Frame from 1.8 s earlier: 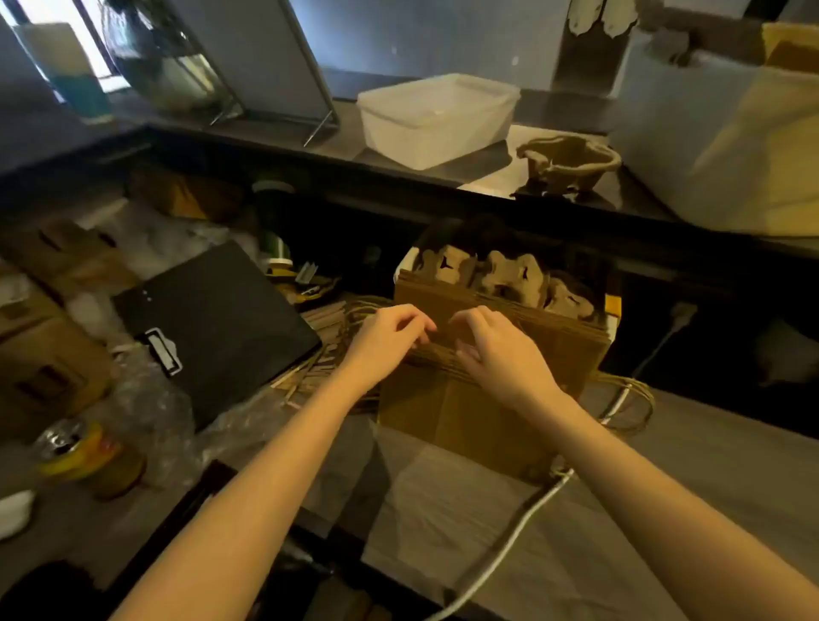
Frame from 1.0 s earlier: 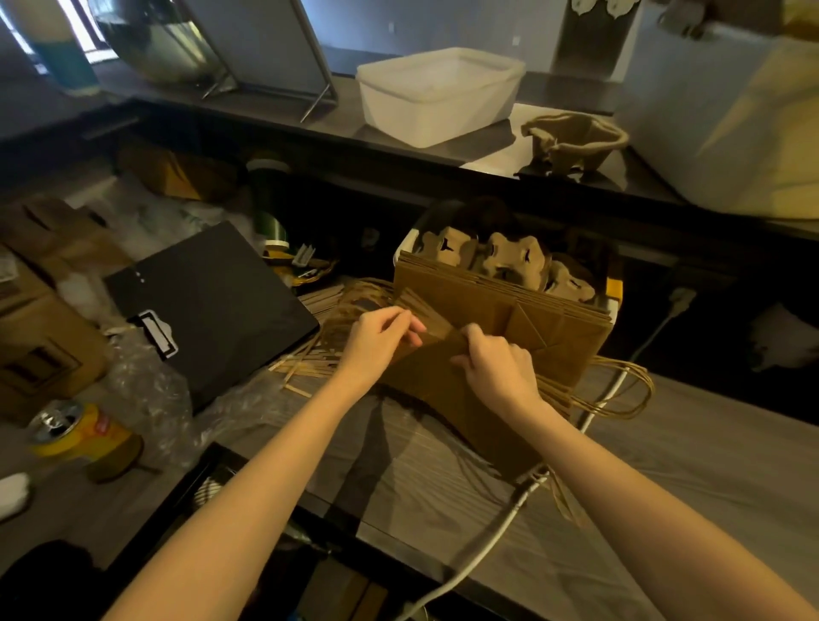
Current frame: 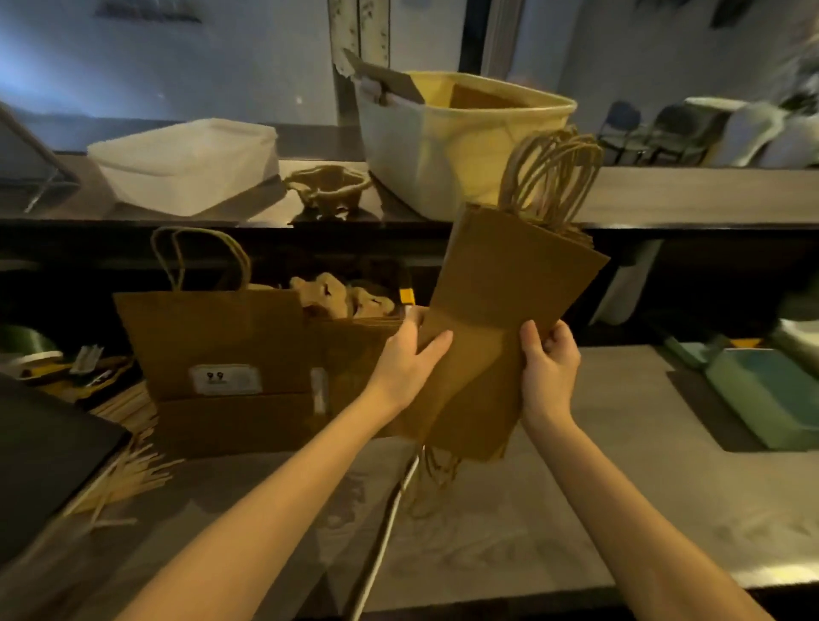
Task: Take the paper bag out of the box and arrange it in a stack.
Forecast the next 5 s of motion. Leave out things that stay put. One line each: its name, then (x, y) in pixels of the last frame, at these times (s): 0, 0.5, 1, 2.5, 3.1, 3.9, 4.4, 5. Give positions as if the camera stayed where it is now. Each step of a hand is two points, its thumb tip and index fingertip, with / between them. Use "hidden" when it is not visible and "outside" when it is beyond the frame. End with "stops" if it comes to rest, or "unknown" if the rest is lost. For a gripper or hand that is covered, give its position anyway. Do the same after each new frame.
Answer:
stack of narrow brown paper bags: (493, 333) (515, 398) (515, 421) (517, 426) (543, 436) (534, 426) (538, 421) (562, 402)
left hand: (448, 329)/(449, 312) (499, 381)/(477, 372) (485, 418)/(471, 413) (488, 408)/(473, 391) (494, 315)/(531, 341) (483, 422)/(474, 416) (485, 425)/(474, 412) (486, 394)/(490, 390)
right hand: (528, 317)/(526, 313) (539, 377)/(532, 387) (523, 396)/(531, 409) (593, 367)/(591, 363) (595, 319)/(591, 311) (553, 419)/(554, 420) (543, 412)/(551, 419) (578, 399)/(577, 398)

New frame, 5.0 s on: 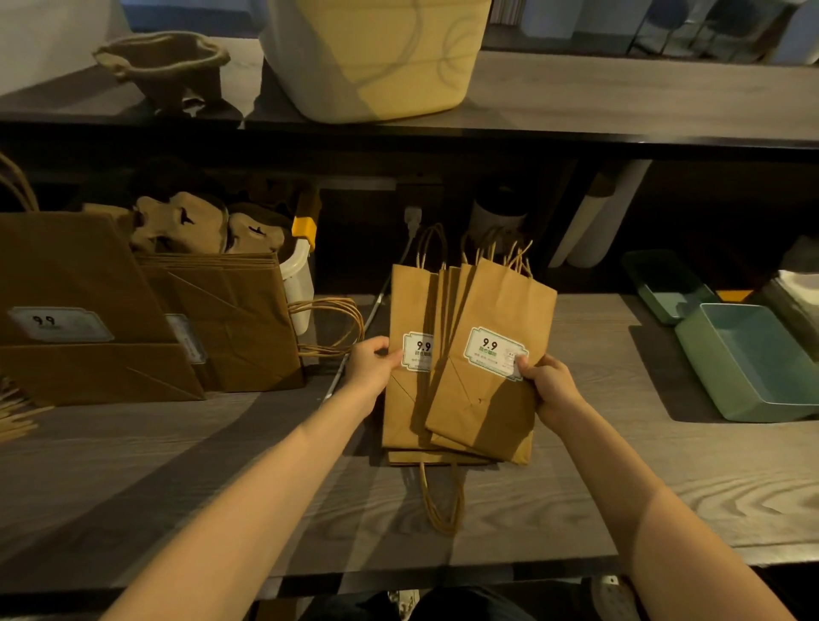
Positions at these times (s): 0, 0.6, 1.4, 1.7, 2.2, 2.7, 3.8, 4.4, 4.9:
stack of narrow brown paper bags: (473, 368) (502, 357) (507, 350) (516, 334) (536, 336) (576, 314) (485, 360) (474, 383) (481, 374)
narrow brown paper bag with label: hidden (420, 383) (419, 388) (412, 373) (409, 373) (430, 357) hidden hidden hidden
left hand: (400, 349)/(407, 345) (418, 360)/(406, 365) (387, 387)/(387, 387) (394, 349)/(399, 343) (422, 301)/(444, 300) (429, 349)/(425, 389) (431, 307)/(438, 312) (414, 374)/(400, 371) (422, 372)/(406, 359)
right hand: (512, 359)/(512, 357) (529, 352)/(527, 348) (539, 344)/(533, 343) (547, 333)/(540, 328) (566, 329)/(563, 319) (605, 319)/(610, 306) (517, 343)/(516, 336) (506, 368)/(500, 368) (520, 360)/(512, 362)

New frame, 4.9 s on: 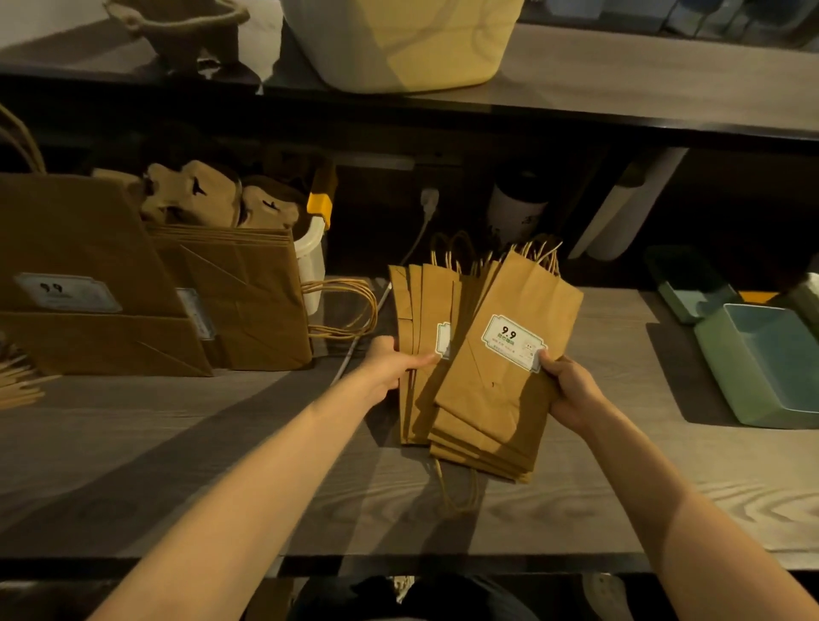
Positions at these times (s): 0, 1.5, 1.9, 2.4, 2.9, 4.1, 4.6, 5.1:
stack of narrow brown paper bags: (496, 365) (530, 358) (525, 360) (541, 361) (525, 354) (455, 421) (473, 376) (458, 367)
narrow brown paper bag with label: hidden hidden (429, 322) (433, 369) (411, 306) (504, 343) (489, 363) hidden
left hand: (434, 359)/(417, 345) (417, 333)/(413, 321) (460, 330)/(468, 336) (411, 383)/(394, 348) (386, 290)/(380, 268) (473, 275)/(491, 252) (421, 346)/(403, 343) (430, 342)/(401, 341)
right hand: (534, 352)/(526, 354) (562, 356)/(553, 351) (559, 359)/(550, 352) (574, 359)/(571, 350) (562, 348)/(561, 346) (517, 305)/(520, 304) (520, 359)/(527, 365) (485, 334)/(495, 356)

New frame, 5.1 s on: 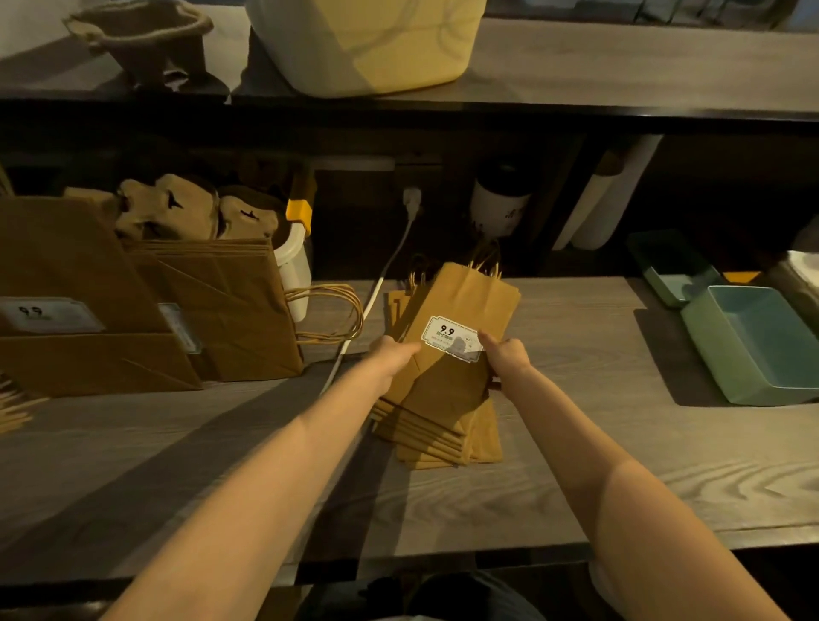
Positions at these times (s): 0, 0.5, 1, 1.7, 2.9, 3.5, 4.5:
stack of narrow brown paper bags: (448, 365) (445, 364) (502, 313) (467, 316) (634, 110) outside (581, 3)
left hand: (420, 342)/(391, 342) (429, 350)/(402, 336) (473, 317)/(436, 262) (448, 362)/(398, 279) (540, 208)/(512, 93) (563, 65)/(523, 26) (482, 78)/(485, 81)
right hand: (475, 330)/(486, 351) (468, 328)/(489, 350) (518, 309)/(545, 284) (459, 352)/(509, 284) (606, 199)/(664, 120) (610, 39)/(606, 41) (631, 69)/(604, 80)

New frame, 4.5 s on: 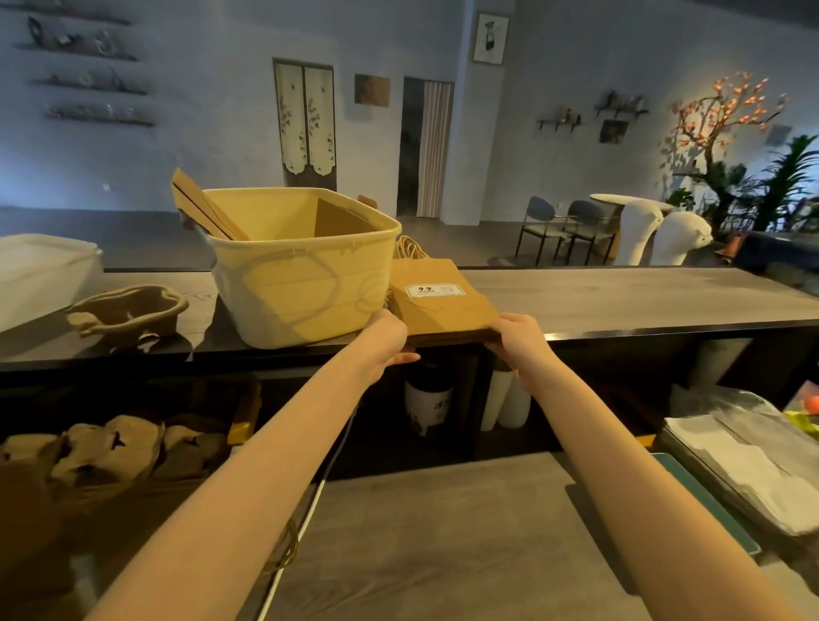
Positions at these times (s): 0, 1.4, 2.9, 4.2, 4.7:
wide brown paper bag with label: (51, 563) (51, 563) outside (313, 516) (378, 550)
stack of wide brown paper bags: (141, 525) (141, 525) (169, 552) (451, 613) (504, 616)
left hand: (391, 327)/(395, 324) outside outside (193, 518)/(203, 497) (309, 510)/(309, 501)
right hand: (488, 320)/(475, 324) (42, 460)/(60, 427) (81, 482)/(80, 450) (392, 462)/(381, 441) (478, 520)/(491, 505)

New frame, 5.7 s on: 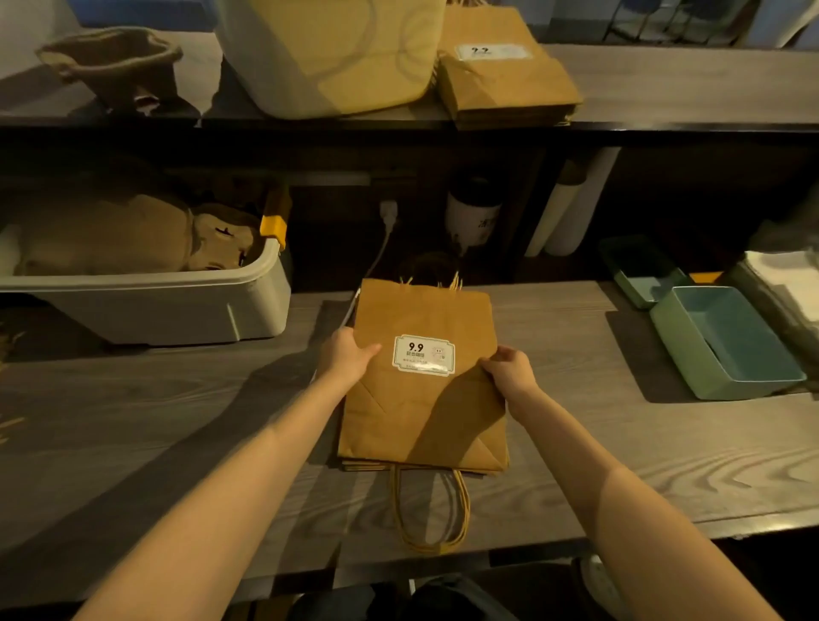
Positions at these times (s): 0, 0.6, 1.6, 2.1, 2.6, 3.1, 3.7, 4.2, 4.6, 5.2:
wide brown paper bag with label: (424, 374) (427, 377) (477, 371) (478, 377) (475, 372) (488, 376) (515, 391) (499, 383) (501, 382) (499, 373)
stack of wide brown paper bags: (424, 464) (399, 459) (376, 379) (364, 363) (346, 320) (344, 296) (397, 344) (379, 358) (386, 361) (376, 339)
left hand: (379, 341)/(365, 339) (366, 359)/(357, 354) (376, 391)/(335, 361) (334, 363)/(328, 362) (288, 295)/(288, 273) (253, 278)/(252, 256) (320, 317)/(326, 308) (326, 337)/(308, 331) (348, 357)/(318, 340) (326, 319)/(309, 313)
right hand: (480, 363)/(480, 357) (493, 375)/(480, 368) (525, 344)/(545, 332) (524, 347)/(546, 336) (524, 353)/(548, 346) (546, 360)/(557, 351) (552, 358)/(570, 353) (531, 357)/(551, 353) (524, 354)/(545, 351) (536, 350)/(555, 344)

